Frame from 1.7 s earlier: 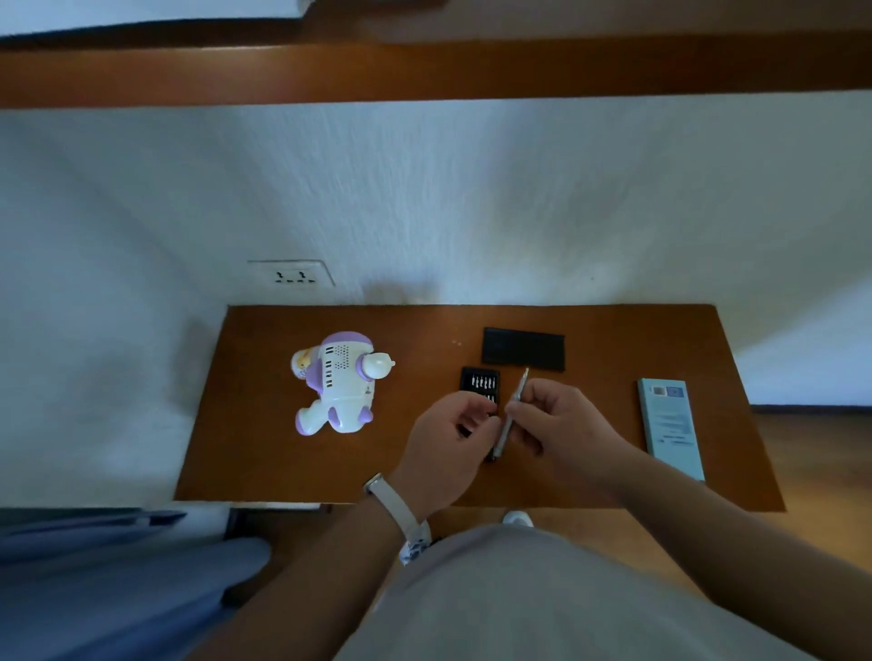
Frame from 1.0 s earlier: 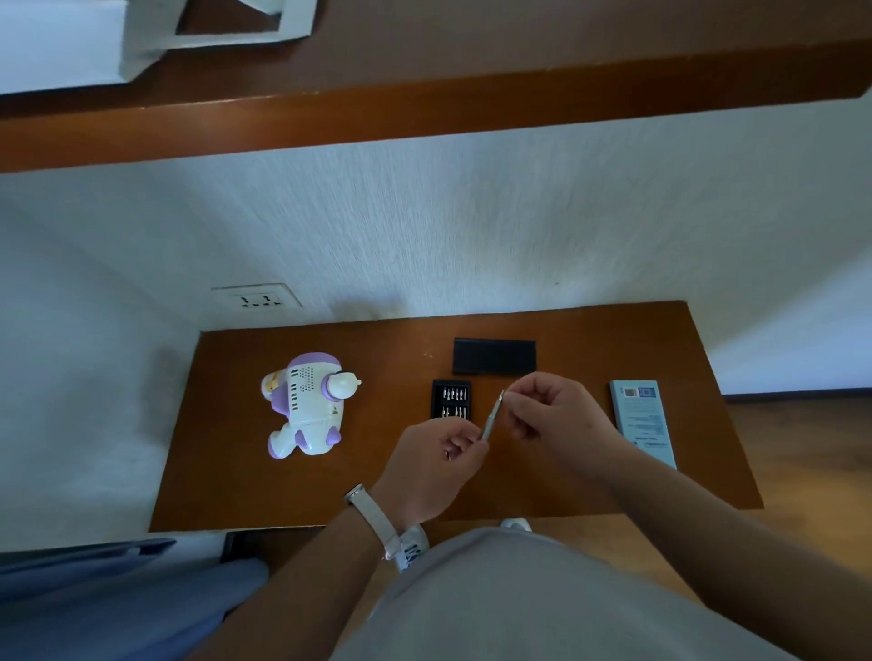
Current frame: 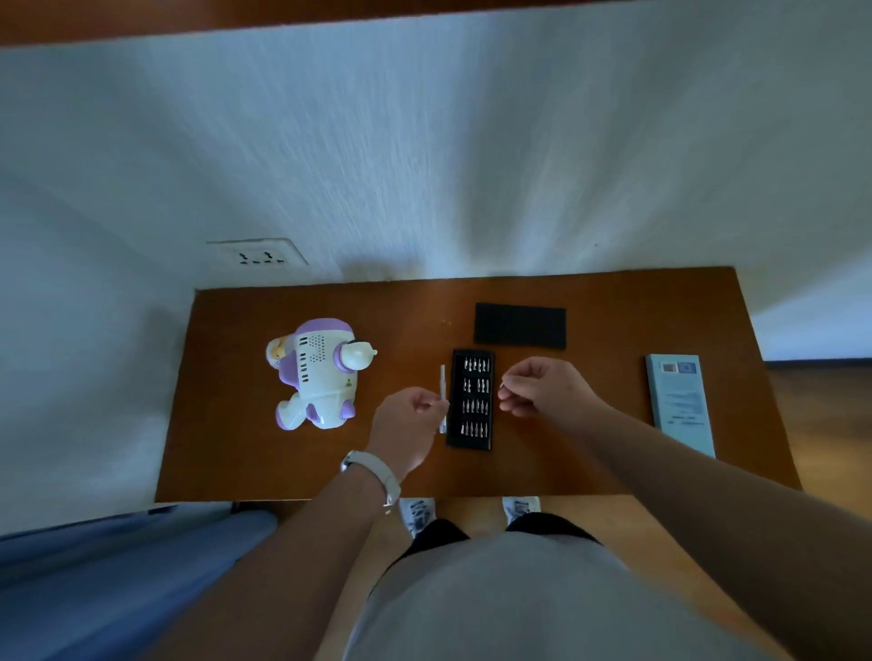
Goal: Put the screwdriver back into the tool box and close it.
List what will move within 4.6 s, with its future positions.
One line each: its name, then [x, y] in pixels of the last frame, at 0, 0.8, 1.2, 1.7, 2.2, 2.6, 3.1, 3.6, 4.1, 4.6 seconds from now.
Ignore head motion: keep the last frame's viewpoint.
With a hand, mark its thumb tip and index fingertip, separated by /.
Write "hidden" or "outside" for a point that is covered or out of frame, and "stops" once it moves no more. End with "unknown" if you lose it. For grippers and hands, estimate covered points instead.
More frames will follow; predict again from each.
silver screwdriver handle: [443, 399] [456, 398] [457, 400] [458, 400] [463, 407] [466, 391] [433, 388] [418, 383] [424, 355] [449, 332]
black screwdriver bit tray: [471, 399] [471, 399] [470, 399] [472, 398] [484, 404] [490, 382] [462, 375] [448, 373] [459, 350] [495, 330]
black tool box case: [520, 326] [520, 326] [520, 326] [520, 326] [520, 326] [520, 326] [515, 325] [524, 348] [568, 359] [598, 353]
small screwdriver bit: [500, 386] [470, 382] hidden hidden hidden hidden hidden hidden hidden hidden
left hand: [440, 396]/[441, 401] [458, 396]/[452, 404] [456, 400]/[450, 400] [454, 400]/[450, 397] [464, 405]/[464, 399] [468, 386]/[472, 379] [436, 381]/[437, 375] [421, 378]/[424, 371] [427, 351]/[432, 341] [454, 326]/[456, 318]
right hand: [505, 381]/[503, 386] [470, 380]/[469, 384] [474, 381]/[488, 365] [476, 383]/[493, 369] [488, 392]/[495, 379] [503, 362]/[504, 356] [515, 342]/[526, 307] [521, 353]/[526, 351] [577, 350]/[543, 331] [612, 328]/[571, 331]

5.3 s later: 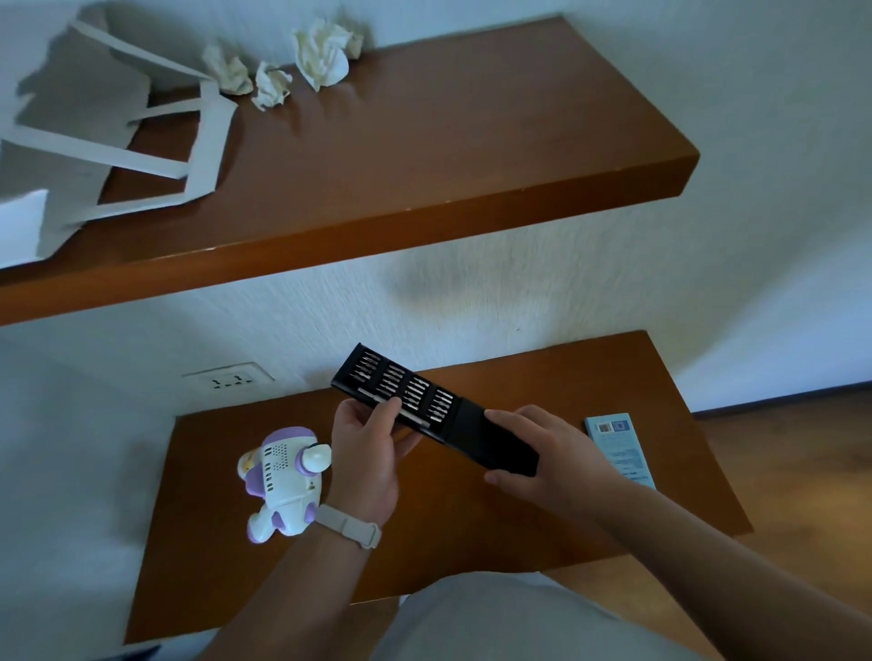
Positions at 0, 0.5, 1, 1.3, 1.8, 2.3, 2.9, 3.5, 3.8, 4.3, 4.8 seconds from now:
silver screwdriver handle: [395, 408] [414, 414] [419, 445] [411, 441] [411, 460] hidden hidden hidden hidden hidden hidden
black screwdriver bit tray: [398, 391] [417, 395] [423, 425] [410, 419] [399, 437] hidden hidden hidden hidden hidden hidden
black tool box case: [496, 442] [497, 438] [519, 427] [513, 405] [490, 429] [444, 439] [474, 416] [557, 432] [581, 442] [566, 448] [554, 445]
left hand: [395, 400]/[386, 395] [425, 411]/[411, 381] [408, 416]/[397, 381] [393, 416]/[386, 391] [413, 428]/[400, 409] [431, 434]/[414, 407] [433, 416]/[424, 391] [553, 433]/[547, 409] [579, 442]/[568, 418] [566, 446]/[555, 424] [554, 445]/[547, 423]
right hand: [491, 477]/[484, 408] [488, 467]/[482, 403] [514, 455]/[495, 398] [532, 398]/[541, 354] [509, 415]/[520, 397] [464, 426]/[481, 395] [510, 424]/[510, 420] [566, 460]/[574, 444] [609, 459]/[603, 463] [605, 475]/[646, 456] [596, 475]/[635, 457]

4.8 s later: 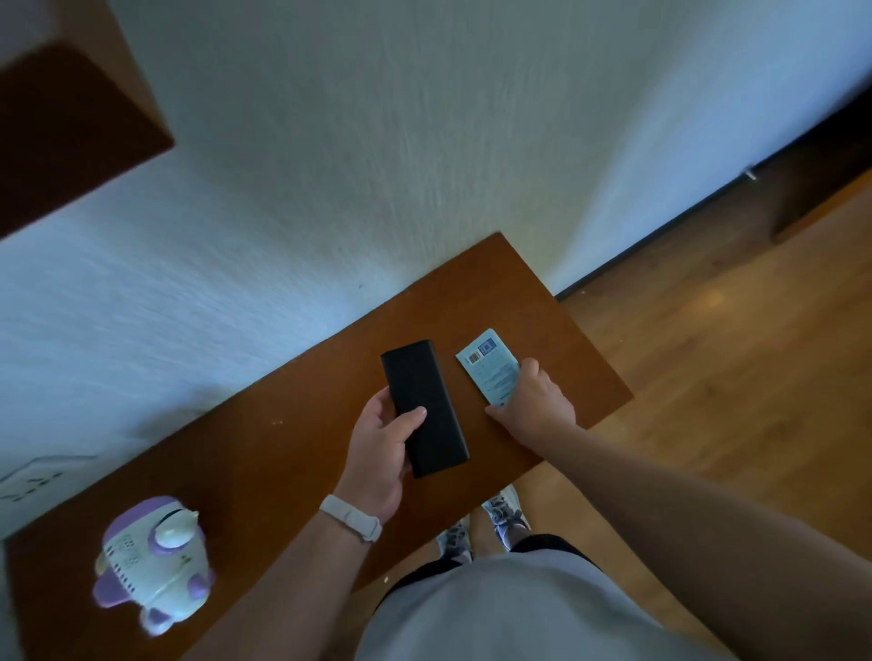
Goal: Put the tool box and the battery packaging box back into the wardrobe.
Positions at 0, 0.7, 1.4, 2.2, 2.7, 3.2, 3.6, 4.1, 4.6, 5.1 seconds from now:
black tool box case: [424, 408] [480, 418] outside outside outside outside outside outside outside outside
left hand: [422, 409]/[412, 385] [475, 417]/[475, 385] outside outside outside outside outside outside outside outside
right hand: [486, 405]/[518, 372] [582, 438]/[599, 421] outside outside outside outside outside outside outside unknown

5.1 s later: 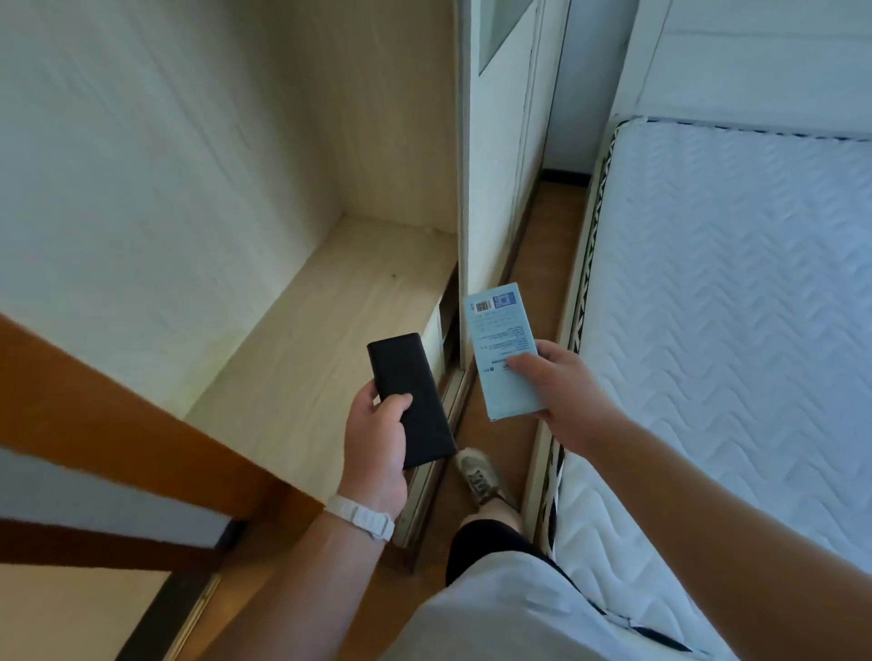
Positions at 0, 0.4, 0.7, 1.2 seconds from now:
black tool box case: [411, 401] [416, 278] [375, 260] [334, 346]
light blue battery packaging box: [505, 352] [478, 245] [433, 219] [381, 283]
left hand: [408, 391]/[399, 371] [414, 275]/[405, 264] [374, 257]/[364, 255] [333, 345]/[325, 346]
right hand: [509, 358]/[501, 349] [483, 246]/[477, 246] [439, 220]/[437, 219] [385, 282]/[384, 280]

